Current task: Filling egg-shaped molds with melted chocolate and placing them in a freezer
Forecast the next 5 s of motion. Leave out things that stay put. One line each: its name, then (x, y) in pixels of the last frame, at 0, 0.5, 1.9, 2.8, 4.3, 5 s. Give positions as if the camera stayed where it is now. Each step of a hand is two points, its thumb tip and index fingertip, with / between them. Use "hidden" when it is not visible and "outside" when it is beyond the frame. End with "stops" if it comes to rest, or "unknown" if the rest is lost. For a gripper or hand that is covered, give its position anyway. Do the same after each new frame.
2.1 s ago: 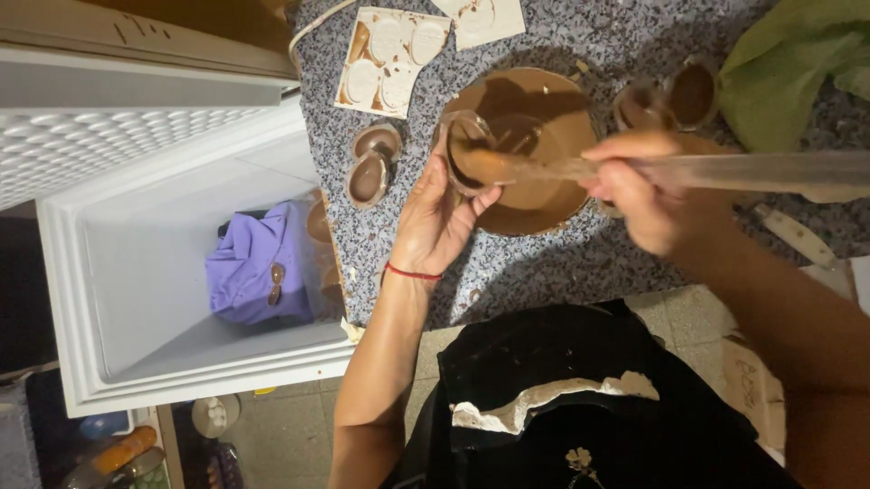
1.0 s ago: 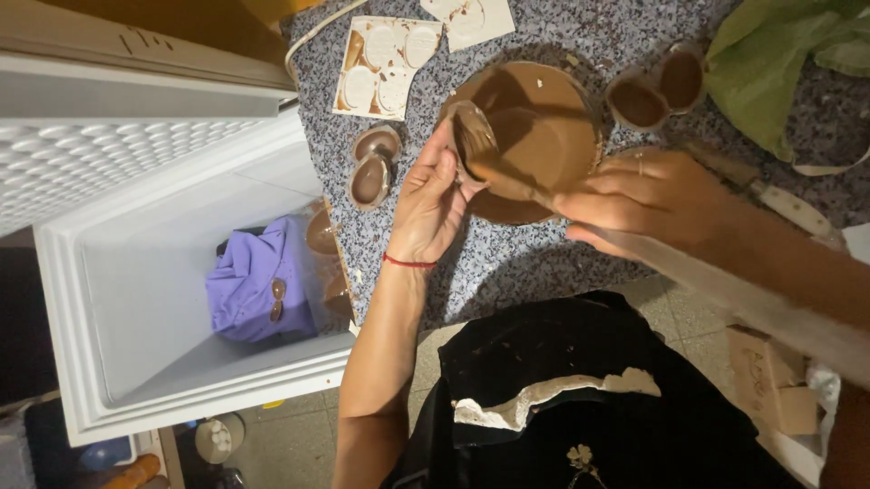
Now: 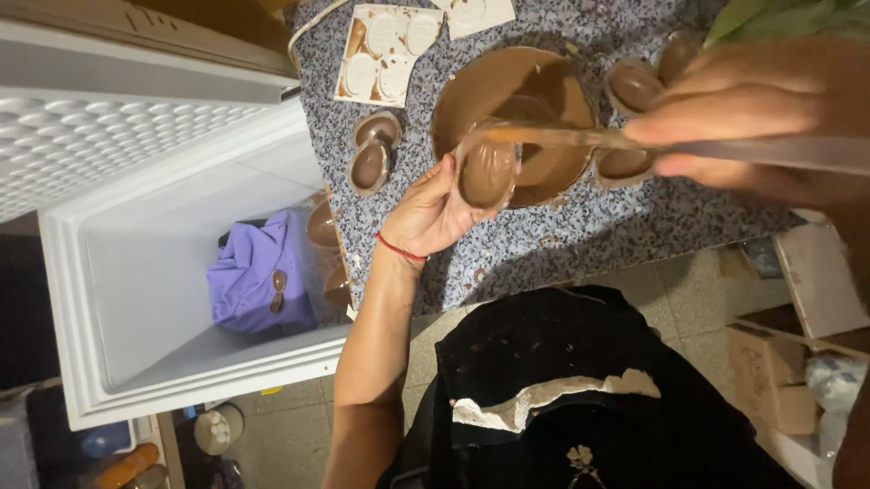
long clear-handled spatula: (673, 144) (675, 192) (644, 70) (644, 70) hidden hidden
small chocolate-coated egg mold: (487, 167) (487, 154) (481, 143) (480, 115) (230, 313) (307, 272)
left hand: (453, 158)/(495, 134) (455, 157)/(478, 117) (452, 110)/(493, 115) (445, 94)/(478, 73) (224, 303)/(229, 306) (306, 268)/(307, 269)
right hand: (672, 176)/(643, 142) (669, 212)/(644, 172) (699, 163)/(694, 143) (570, 147)/(560, 132) unknown

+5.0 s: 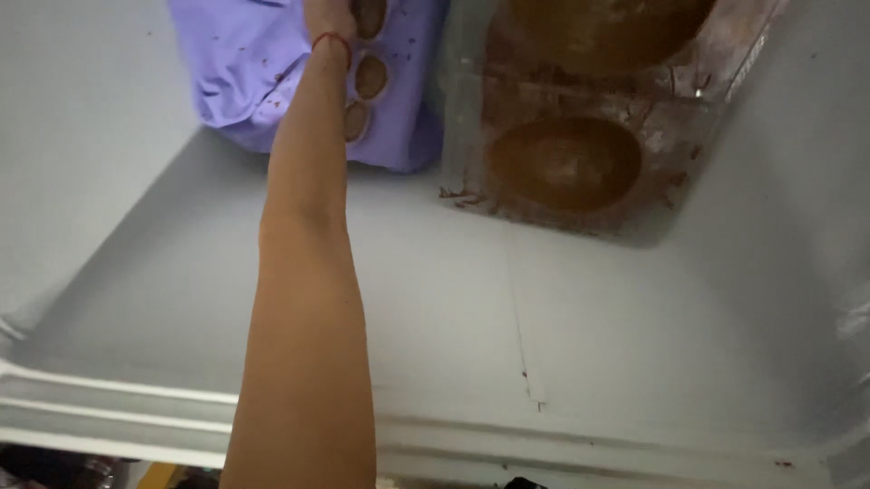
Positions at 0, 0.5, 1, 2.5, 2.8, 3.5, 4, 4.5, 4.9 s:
small chocolate-coated egg mold: (367, 16) (814, 266) stops
left hand: (369, 5)/(366, 5) outside unknown

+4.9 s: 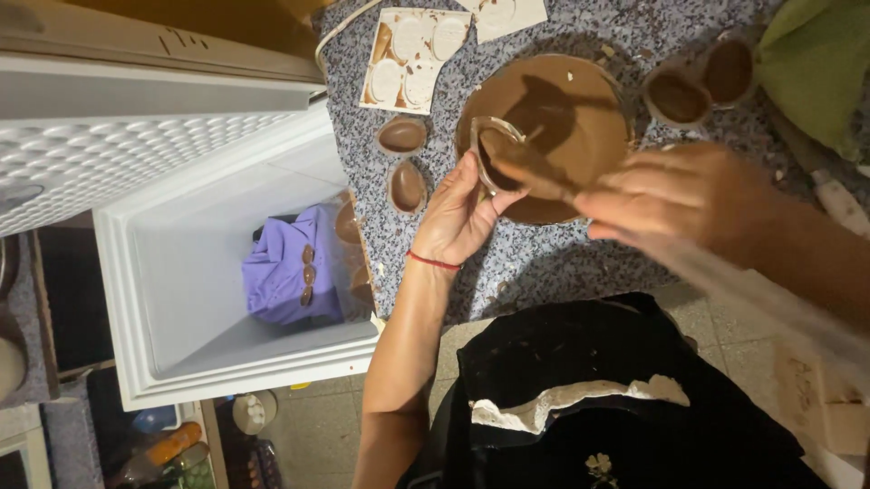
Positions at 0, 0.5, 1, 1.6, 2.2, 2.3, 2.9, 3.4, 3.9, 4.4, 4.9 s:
long clear-handled spatula: (666, 249) (691, 169) (706, 151) (696, 188) (738, 81) (733, 74) (715, 78) stops
white-handled knife: (820, 177) (820, 177) (820, 177) (820, 177) (820, 177) (804, 169) (718, 129) (653, 98) (626, 102) (596, 150) (653, 132)
small chocolate-coated egg mold with white-flecked rim: (499, 155) (505, 153) (519, 174) (513, 158) (491, 136) (491, 135) (500, 132) (504, 151) (513, 143) (506, 132) (496, 133)
left hand: (473, 161)/(495, 144) (480, 160)/(498, 137) (487, 164)/(527, 149) (478, 153)/(506, 132) (463, 139)/(480, 117) (462, 139)/(476, 125) (474, 116)/(515, 114) (464, 106)/(522, 119) (486, 101)/(525, 107) (473, 100)/(515, 84) (440, 109)/(509, 92)
right hand: (607, 220)/(593, 204) (648, 180)/(622, 175) (713, 131)/(632, 165) (690, 211)/(668, 179) (679, 96)/(656, 101) (671, 107)/(659, 103) (843, 198)/(838, 181) (609, 99)/(596, 80) (615, 110)/(600, 86) (606, 162)/(587, 147) (636, 145)/(641, 132)

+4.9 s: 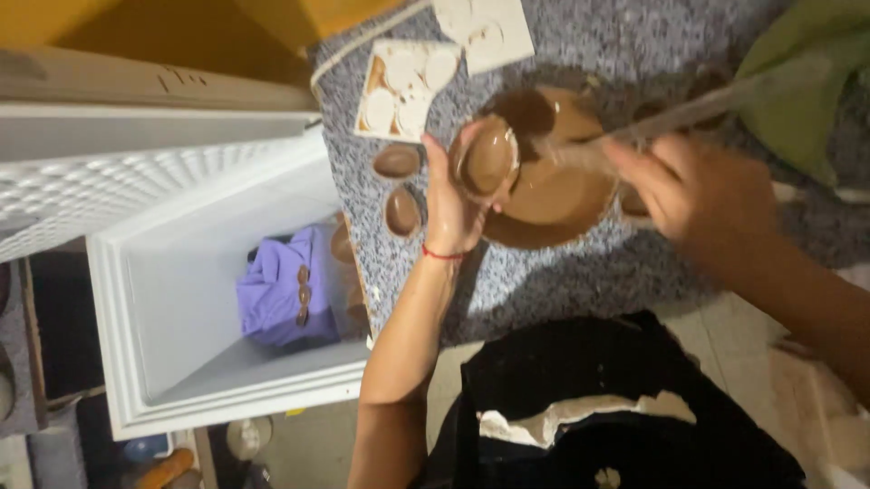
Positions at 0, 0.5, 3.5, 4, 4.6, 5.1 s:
white-handled knife: (632, 166) (589, 146) hidden hidden hidden (816, 216)
small chocolate-coated egg mold with white-flecked rim: (485, 159) (483, 165) hidden (282, 282) stops
small chocolate-coated egg mold: (401, 211) (401, 211) (401, 211) (401, 211) (401, 211) (411, 190)
right hand: (621, 172)/(625, 159) (585, 133)/(583, 121) unknown

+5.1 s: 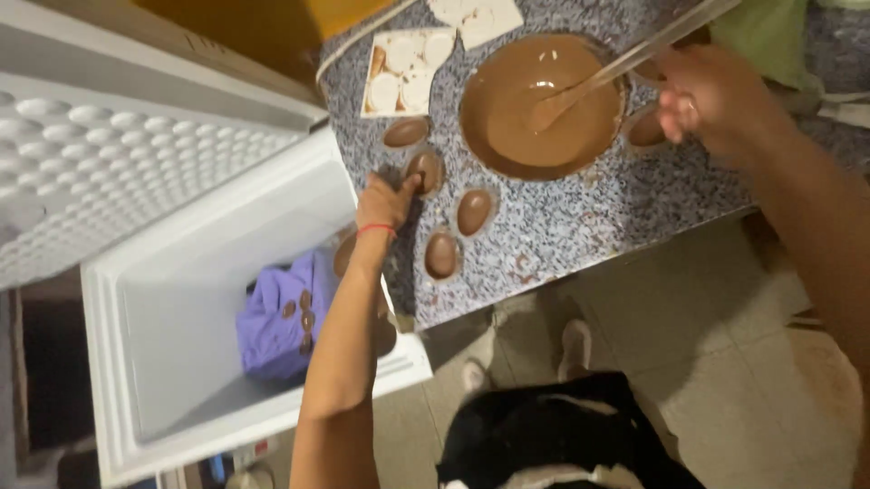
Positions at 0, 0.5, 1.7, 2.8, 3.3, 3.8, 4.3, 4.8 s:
long clear-handled spatula: (632, 57) (568, 52) outside (701, 74) (698, 63) (706, 132) (710, 154) (696, 66)
small chocolate-coated egg mold: (424, 171) (399, 183) (472, 125) (501, 104) (502, 96) (503, 98) (499, 92) (502, 90)
left hand: (417, 176)/(379, 183) (388, 192)/(378, 187) (456, 138)/(451, 112) (467, 110)/(500, 87) (482, 116)/(479, 74) (486, 111)/(479, 72) (490, 119)/(472, 73) (492, 122)/(477, 76)
right hand: (659, 67)/(668, 84) (534, 88)/(530, 90) outside/(648, 27) (623, 64)/(622, 62) (648, 105)/(619, 79) (596, 122)/(597, 100) (585, 138)/(587, 125) (615, 101)/(630, 101)

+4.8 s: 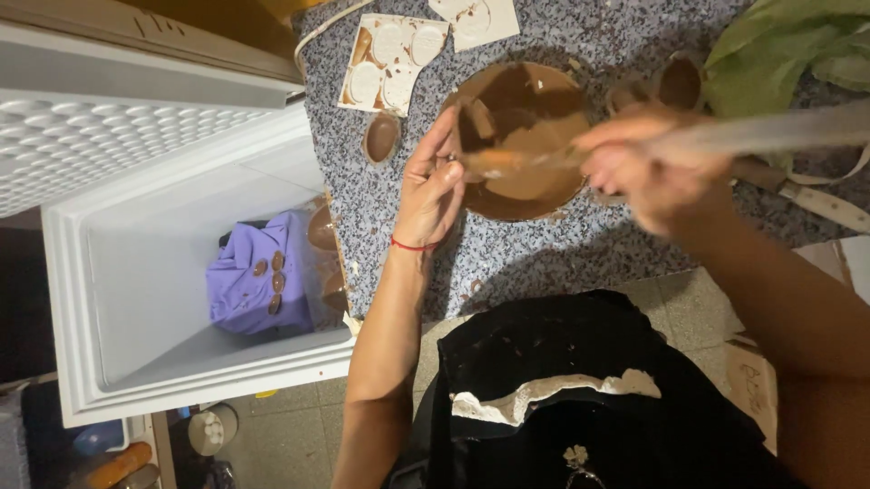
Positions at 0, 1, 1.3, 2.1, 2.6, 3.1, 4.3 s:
long clear-handled spatula: (666, 145) (681, 206) (667, 230) (656, 100) (648, 79) stops
white-handled knife: (788, 190) (788, 190) (788, 190) (764, 185) (755, 183) (824, 160) (583, 118)
small chocolate-coated egg mold: (474, 132) (481, 153) (476, 142) (469, 133) (473, 158) (490, 163) (490, 136)
left hand: (460, 165)/(452, 110) (451, 167)/(476, 113) (446, 157)/(465, 111) (453, 161)/(455, 104) (443, 141)/(486, 130) (469, 133)/(509, 136) (466, 105)/(512, 99)
right hand: (588, 154)/(600, 160) (574, 187)/(560, 164) (573, 194)/(583, 177) (593, 136)/(576, 133) (737, 182)/(748, 180) (800, 174)/(805, 193) (581, 117)/(559, 91)

